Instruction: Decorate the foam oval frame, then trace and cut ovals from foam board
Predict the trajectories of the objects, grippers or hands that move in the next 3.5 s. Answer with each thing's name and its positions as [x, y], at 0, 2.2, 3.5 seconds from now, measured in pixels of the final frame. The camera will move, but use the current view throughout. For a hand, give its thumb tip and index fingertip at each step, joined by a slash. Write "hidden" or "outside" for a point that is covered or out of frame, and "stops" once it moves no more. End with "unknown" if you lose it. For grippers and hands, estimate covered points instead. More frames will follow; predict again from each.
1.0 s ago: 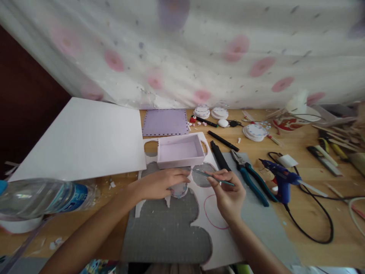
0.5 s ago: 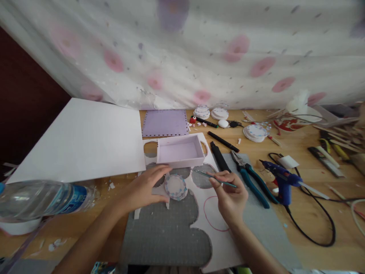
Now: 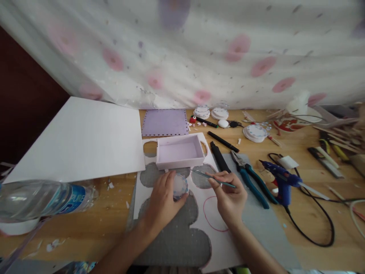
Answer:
teal tweezers: [216, 179] [159, 201] [164, 198]
blue hot glue gun: [283, 177] [310, 178] [211, 180]
left hand: [184, 191]/[178, 171] [171, 177]/[169, 189] [176, 182]/[174, 194]
right hand: [211, 179]/[216, 182] [279, 179]/[291, 190] [209, 184]/[212, 189]

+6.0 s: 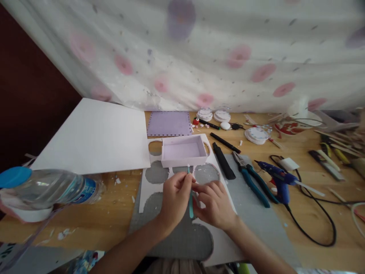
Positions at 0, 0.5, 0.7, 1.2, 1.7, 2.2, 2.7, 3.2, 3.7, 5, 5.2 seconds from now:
teal tweezers: [190, 196] [219, 193] [217, 191] [212, 193] [211, 195] [211, 195] [211, 195] [211, 195] [213, 194] [226, 182] [241, 180]
left hand: [192, 174]/[194, 185] [188, 176]/[191, 167] [187, 195]/[187, 172] [187, 193]/[189, 175] [188, 193]/[188, 176] [188, 193]/[188, 176] [188, 196]/[187, 177] [188, 196]/[187, 177] [189, 196]/[187, 177] [186, 200]/[186, 172] [172, 173]/[174, 157]
right hand: [195, 196]/[195, 200] [211, 185]/[220, 190] [212, 182]/[219, 188] [206, 184]/[214, 190] [205, 186]/[212, 191] [205, 187]/[212, 191] [205, 186]/[212, 192] [205, 186]/[212, 191] [207, 185]/[214, 191] [221, 175]/[226, 178] [235, 177]/[240, 173]

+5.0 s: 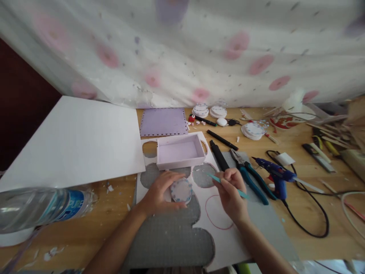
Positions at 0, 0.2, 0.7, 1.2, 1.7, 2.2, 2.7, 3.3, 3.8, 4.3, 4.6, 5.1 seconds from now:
teal tweezers: [228, 186] [244, 185] [226, 168] [213, 167] [212, 166] [210, 166] [207, 175] [201, 176] [201, 192] [192, 200] [191, 200] [198, 193]
left hand: [186, 207]/[185, 176] [170, 179]/[171, 161] [176, 187]/[172, 172] [176, 189]/[173, 176] [176, 190]/[174, 176] [175, 187]/[173, 164] [179, 175]/[184, 172] [180, 176]/[183, 176] [177, 174]/[182, 174] [186, 188]/[190, 188] [186, 187]/[190, 188] [183, 182]/[189, 184]
right hand: [223, 178]/[227, 181] [238, 182]/[243, 176] [216, 168]/[217, 167] [200, 168]/[207, 171] [197, 165]/[194, 171] [211, 166]/[223, 171] [204, 173]/[214, 178] [199, 174]/[209, 178] [201, 194]/[212, 196] [193, 199]/[199, 204] [195, 198]/[197, 206] [198, 194]/[207, 197]

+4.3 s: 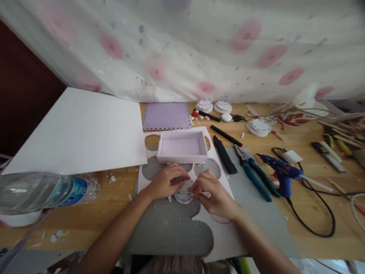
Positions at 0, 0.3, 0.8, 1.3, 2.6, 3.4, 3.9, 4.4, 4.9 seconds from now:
round white foam frame with blue decorations: [184, 193] [184, 193] [184, 193] [184, 193] [185, 174] [184, 173] [185, 174] [185, 173] [185, 181]
teal tweezers: [192, 193] [191, 193] [199, 185] [206, 181] [206, 180] [207, 179] [206, 180] [207, 178] [218, 172]
left hand: [187, 181]/[191, 181] [187, 180]/[191, 181] [184, 175]/[189, 177] [179, 172]/[187, 174] [185, 186]/[181, 158] [187, 186]/[181, 159] [186, 187]/[182, 160] [187, 186]/[182, 160] [181, 196]/[185, 167]
right hand: [193, 191]/[199, 196] [195, 191]/[197, 198] [198, 186]/[207, 190] [206, 182]/[218, 183] [205, 179]/[216, 182] [206, 177]/[217, 181] [203, 182]/[213, 183] [205, 176]/[216, 178] [219, 170]/[227, 172]

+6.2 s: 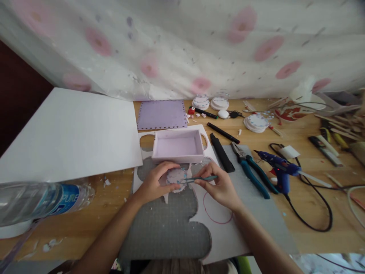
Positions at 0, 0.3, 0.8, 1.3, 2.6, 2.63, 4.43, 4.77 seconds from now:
round white foam frame with blue decorations: [177, 180] [177, 180] [177, 180] [179, 182] [178, 184] [178, 185] [175, 199] [175, 199]
teal tweezers: [198, 180] [195, 181] [202, 175] [212, 171] [208, 171] [208, 171] [162, 186] [162, 186]
left hand: [180, 186]/[180, 167] [180, 189]/[180, 169] [180, 189]/[180, 170] [178, 189]/[180, 169] [185, 194]/[184, 174] [186, 195]/[184, 175] [167, 169]/[167, 182] [168, 171]/[167, 184]
right hand: [196, 180]/[206, 180] [191, 182]/[200, 183] [200, 174]/[209, 177] [210, 169]/[221, 172] [207, 169]/[217, 173] [208, 169]/[218, 173] [288, 174]/[316, 177] unknown

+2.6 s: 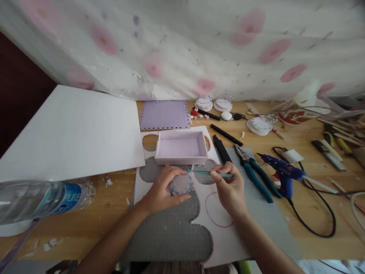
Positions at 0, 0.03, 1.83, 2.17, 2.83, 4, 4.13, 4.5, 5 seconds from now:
round white foam frame with blue decorations: [181, 186] [181, 186] [178, 200] stops
teal tweezers: [212, 174] [212, 173] [165, 187] [166, 188] [168, 189] [161, 195] [162, 197] [162, 197] [167, 195]
blue hot glue gun: [285, 170] [285, 170] [285, 170] hidden hidden [223, 192] [224, 192] [266, 189] outside
left hand: [189, 196]/[187, 176] [189, 197]/[188, 177] [170, 171]/[170, 183] [171, 172]/[171, 186] [173, 175]/[172, 186] [172, 182]/[168, 194] [174, 185]/[169, 196] [174, 184]/[172, 195] [179, 180]/[175, 190]
right hand: [211, 171]/[221, 175] [212, 171]/[222, 175] [291, 178]/[320, 181] unknown

